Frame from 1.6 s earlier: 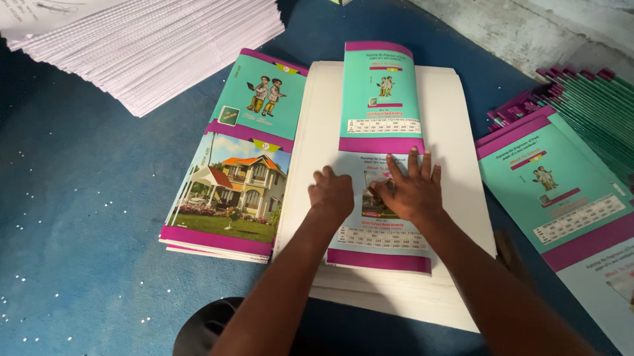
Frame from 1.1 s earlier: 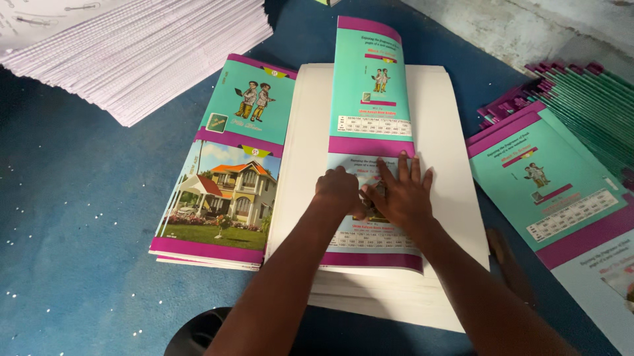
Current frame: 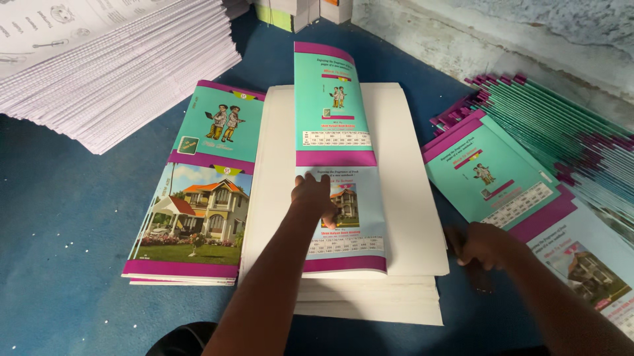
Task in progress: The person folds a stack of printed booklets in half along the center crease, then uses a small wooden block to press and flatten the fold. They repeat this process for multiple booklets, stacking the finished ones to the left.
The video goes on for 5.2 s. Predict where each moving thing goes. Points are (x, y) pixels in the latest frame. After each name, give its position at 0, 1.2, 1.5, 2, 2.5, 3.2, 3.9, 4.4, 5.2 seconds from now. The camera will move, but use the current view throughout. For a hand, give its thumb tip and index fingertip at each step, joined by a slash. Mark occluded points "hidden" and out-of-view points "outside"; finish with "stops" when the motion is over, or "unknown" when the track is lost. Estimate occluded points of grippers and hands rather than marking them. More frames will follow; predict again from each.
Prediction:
teal and magenta booklet: (337, 160) (338, 163) (338, 165) (342, 175) (344, 179) (344, 178) (340, 174) (337, 170) (337, 168)
small wooden block: (469, 259) (371, 190) (365, 162) (362, 124) (368, 100) (370, 102) (368, 140) (370, 170) (381, 238)
left hand: (332, 228)/(323, 183) (333, 233)/(327, 187) (333, 239)/(327, 185) (337, 238)/(329, 188) (339, 228)/(332, 194) (338, 233)/(332, 197) (334, 245)/(327, 189) (331, 235)/(325, 188) (329, 228)/(326, 186)
right hand: (460, 263)/(470, 254) (389, 199)/(369, 185) (382, 171)/(366, 158) (378, 137)/(365, 119) (378, 114)/(377, 93) (376, 113)/(375, 95) (375, 150)/(365, 134) (376, 177)/(364, 161) (392, 241)/(371, 228)

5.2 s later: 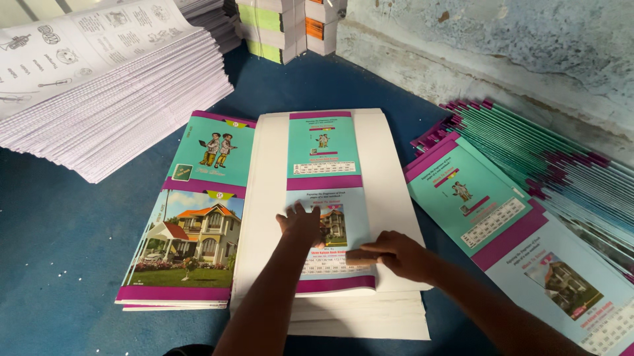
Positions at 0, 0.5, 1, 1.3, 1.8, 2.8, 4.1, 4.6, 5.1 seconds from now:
teal and magenta booklet: (326, 190) (326, 189) (325, 189) (324, 190) (297, 182) (215, 179) (201, 195) stops
teal and magenta booklet with white inner pages: (386, 198) (386, 198) (386, 198) (386, 198) (386, 198) (386, 198) (386, 198) (386, 198) (331, 197)
small wooden block: (369, 257) (377, 287) (412, 265) (438, 261) (456, 270) (446, 280) stops
left hand: (320, 249)/(317, 208) (321, 248)/(316, 207) (352, 238)/(338, 213) (372, 243)/(348, 209) (328, 220)/(319, 208) (185, 185)/(186, 182) (251, 234)/(236, 217) (274, 246)/(246, 218) (281, 249)/(238, 221)
right hand: (380, 260)/(360, 248) (388, 276)/(364, 272) (408, 265)/(402, 254) (432, 252)/(433, 241) (443, 254)/(455, 251) (404, 234)/(418, 233) (404, 232)/(420, 229) (405, 236)/(419, 223) (405, 231)/(418, 220)

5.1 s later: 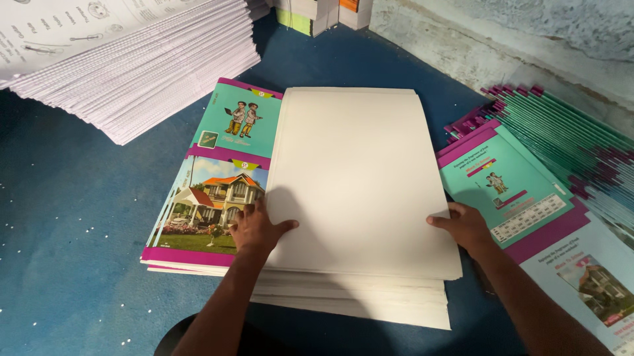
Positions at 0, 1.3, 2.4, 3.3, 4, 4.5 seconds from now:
teal and magenta booklet with white inner pages: (357, 178) (381, 182) (366, 173) (350, 167) (346, 168) (345, 167)
left hand: (299, 227)/(258, 195) (303, 214)/(294, 204) (323, 177)/(323, 191) (325, 186)/(314, 192) (317, 198)/(298, 188) (312, 198)/(297, 188)
right hand: (427, 221)/(440, 210) (457, 204)/(467, 178) (356, 205)/(354, 179) (354, 175)/(365, 146) (344, 185)/(358, 153) (340, 185)/(355, 153)

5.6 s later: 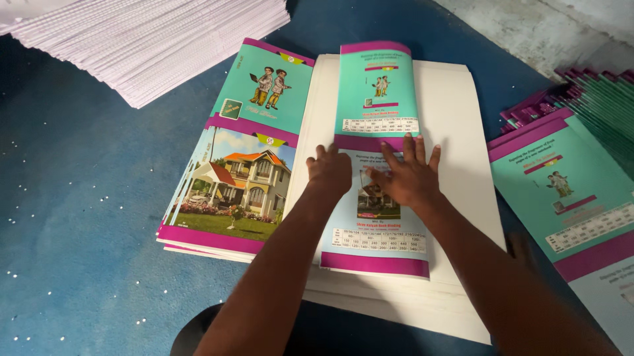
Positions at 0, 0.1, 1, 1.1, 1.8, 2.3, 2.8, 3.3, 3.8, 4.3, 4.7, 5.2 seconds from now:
teal and magenta booklet with white inner pages: (376, 150) (376, 149) (375, 147) (374, 146) (371, 145) (370, 144) (371, 146) (371, 151) (371, 158) (373, 162) stops
small wooden block: (522, 253) (522, 253) hidden hidden (519, 269) (507, 201) (428, 200) (422, 157) (415, 124) (413, 98) (414, 84) (415, 71)
left hand: (341, 175)/(337, 164) (345, 177)/(343, 170) (359, 209)/(365, 163) (359, 208)/(363, 163) (363, 208)/(361, 160) (369, 213)/(361, 162) (368, 214)/(359, 166) (368, 220)/(358, 171) (371, 226)/(359, 175) (371, 232)/(361, 176) (373, 236)/(362, 177) (376, 241)/(364, 181)
right hand: (367, 175)/(383, 144) (368, 177)/(382, 146) (421, 185)/(419, 162) (442, 188)/(442, 174) (504, 266)/(519, 258) (498, 206)/(496, 193) (426, 211)/(407, 188) (422, 169)/(409, 148) (419, 141)/(406, 119) (418, 115)/(411, 94) (414, 100)/(417, 82) (400, 69)/(414, 74)

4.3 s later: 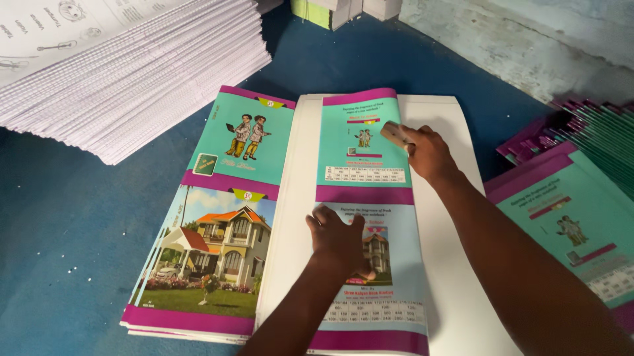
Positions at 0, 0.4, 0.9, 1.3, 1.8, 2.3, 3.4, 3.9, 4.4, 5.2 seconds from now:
teal and magenta booklet with white inner pages: (366, 202) (367, 205) (369, 206) (370, 206) (365, 202) (363, 195) (359, 187) stops
small wooden block: (400, 136) (403, 121) (404, 109) (405, 115) (403, 143) (401, 176) (409, 258) (416, 291) (418, 316) (516, 304)
left hand: (368, 280)/(354, 217) (371, 284)/(356, 217) (374, 291)/(357, 222) (373, 289)/(357, 220) (370, 277)/(354, 212) (367, 267)/(354, 206) (364, 248)/(345, 204) (365, 245)/(345, 200) (361, 245)/(345, 199) (407, 256)/(381, 213)
right hand: (411, 146)/(401, 125) (405, 130)/(407, 111) (388, 100)/(404, 103) (406, 122)/(407, 103) (406, 150)/(400, 132) (407, 181)/(396, 164) (420, 266)/(404, 245) (427, 293)/(408, 276) (430, 313)/(407, 302) (515, 301)/(514, 294)

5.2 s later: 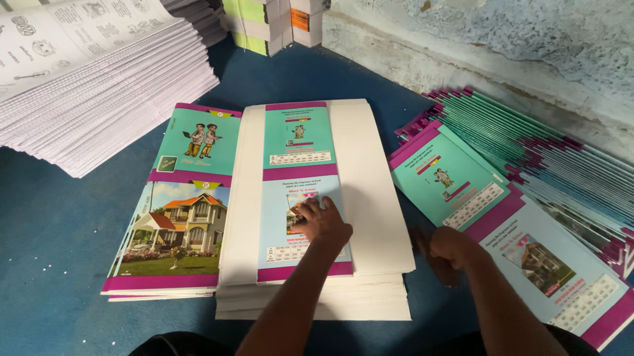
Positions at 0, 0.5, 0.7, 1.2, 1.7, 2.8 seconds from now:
teal and magenta booklet with white inner pages: (301, 180) (274, 174) (260, 172) (220, 172) (191, 179) (189, 185)
left hand: (345, 228)/(322, 197) (302, 201)/(295, 193) (286, 197)/(277, 184) (215, 175)/(211, 170) (155, 204)/(148, 191) (263, 243)/(232, 212)
right hand: (436, 256)/(436, 252) (411, 226)/(415, 226) (391, 222)/(401, 229) (390, 224)/(402, 223) (394, 225)/(404, 217) (388, 224)/(404, 214)

